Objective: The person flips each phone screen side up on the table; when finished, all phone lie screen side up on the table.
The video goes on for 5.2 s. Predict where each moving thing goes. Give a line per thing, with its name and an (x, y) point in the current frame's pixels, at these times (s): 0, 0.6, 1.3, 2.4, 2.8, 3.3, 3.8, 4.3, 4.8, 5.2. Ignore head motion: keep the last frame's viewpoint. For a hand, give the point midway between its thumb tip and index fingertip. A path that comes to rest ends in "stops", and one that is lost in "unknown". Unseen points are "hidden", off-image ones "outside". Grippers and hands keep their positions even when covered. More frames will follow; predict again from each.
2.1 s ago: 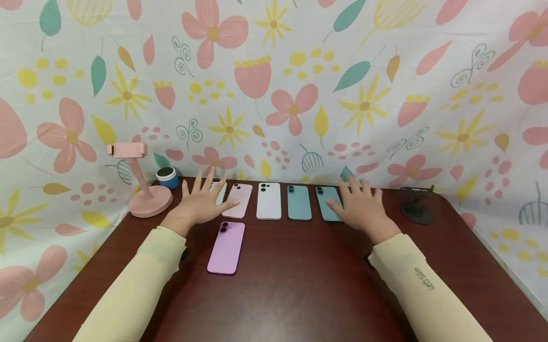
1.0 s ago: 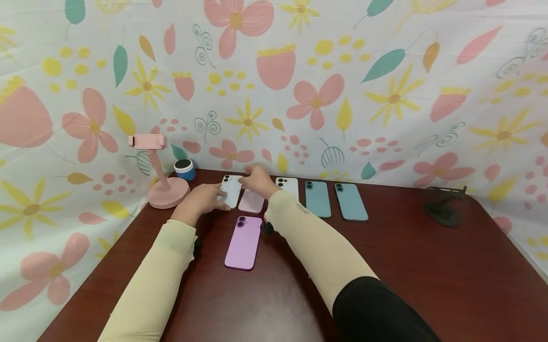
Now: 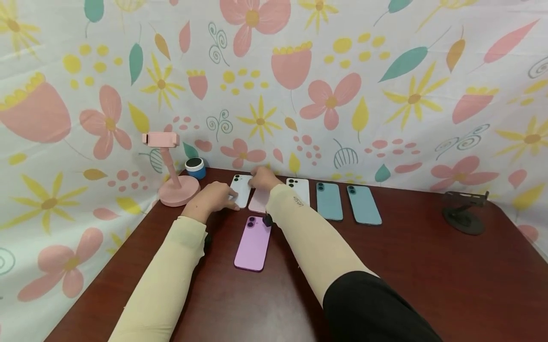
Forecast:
left hand: (247, 201) (249, 201) (244, 202) (243, 202) (244, 201) (246, 200) (247, 200) (249, 198) (253, 198) (254, 191)

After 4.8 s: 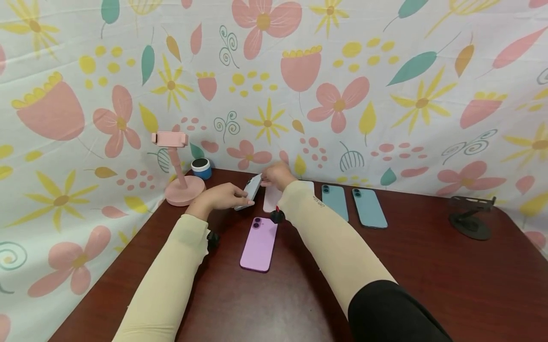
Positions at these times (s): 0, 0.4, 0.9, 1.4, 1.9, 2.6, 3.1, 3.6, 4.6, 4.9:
light pink phone: (271, 198) (271, 198) (271, 198) (271, 198) (271, 198) (271, 198) (271, 198) (271, 198) (286, 196) (287, 195)
left hand: (259, 199) (261, 192) (253, 188) (242, 191) (241, 203) (240, 203) (242, 200) (273, 202) (279, 214) (279, 215)
right hand: (271, 175) (268, 173) (262, 168) (256, 171) (257, 178) (259, 184) (262, 172) (284, 164) (288, 183) (289, 179)

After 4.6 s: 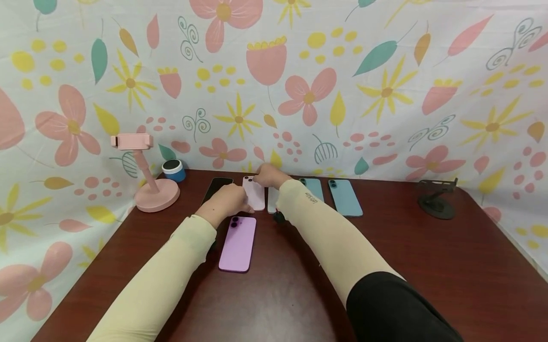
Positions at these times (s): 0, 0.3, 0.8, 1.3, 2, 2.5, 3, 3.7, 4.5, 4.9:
left hand: (257, 212) (256, 212) (254, 212) (254, 212) (254, 210) (254, 209) (257, 205) (262, 198) (267, 193) (266, 192)
right hand: (265, 179) (265, 175) (269, 173) (274, 172) (270, 170) stops

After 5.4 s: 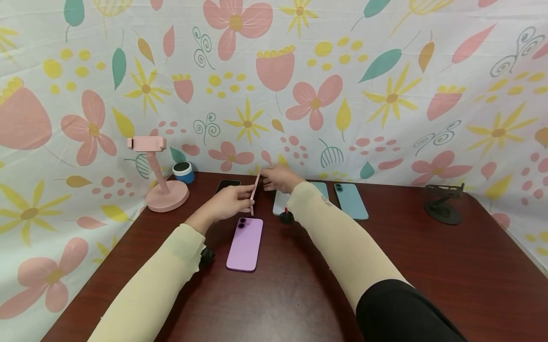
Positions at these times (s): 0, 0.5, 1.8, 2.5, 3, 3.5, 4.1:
left hand: (264, 193) (259, 193) (257, 204) (265, 197) (289, 199) (289, 211) (290, 209)
right hand: (269, 172) (269, 170) (272, 189) (276, 169) (301, 162) (307, 168) (308, 184)

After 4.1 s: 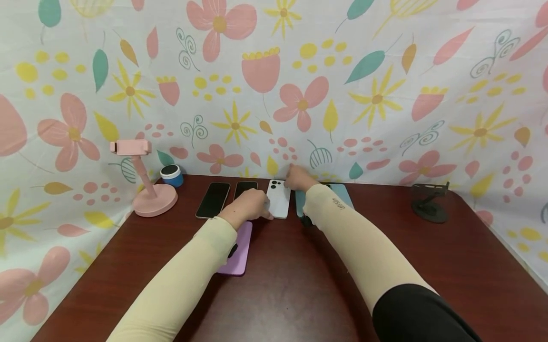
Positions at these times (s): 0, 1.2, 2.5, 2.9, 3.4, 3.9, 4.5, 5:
left hand: (280, 211) (277, 219) (277, 217) (281, 218) (286, 215) (290, 198) (286, 197) (285, 198)
right hand: (298, 185) (294, 186) (291, 176) (295, 173) (297, 173) (294, 171) (289, 170) (290, 171)

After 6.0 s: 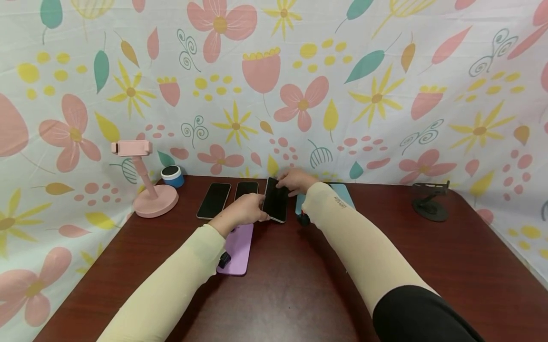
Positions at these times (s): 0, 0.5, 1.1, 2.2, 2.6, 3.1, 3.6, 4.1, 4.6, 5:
left hand: (277, 206) (276, 208) (277, 217) (311, 205) (312, 213) (309, 220) (309, 220) (307, 221) (308, 220) (314, 219)
right hand: (285, 183) (287, 185) (288, 188) (319, 173) (324, 180) (322, 186) (320, 185) (318, 183) (325, 178) (328, 180)

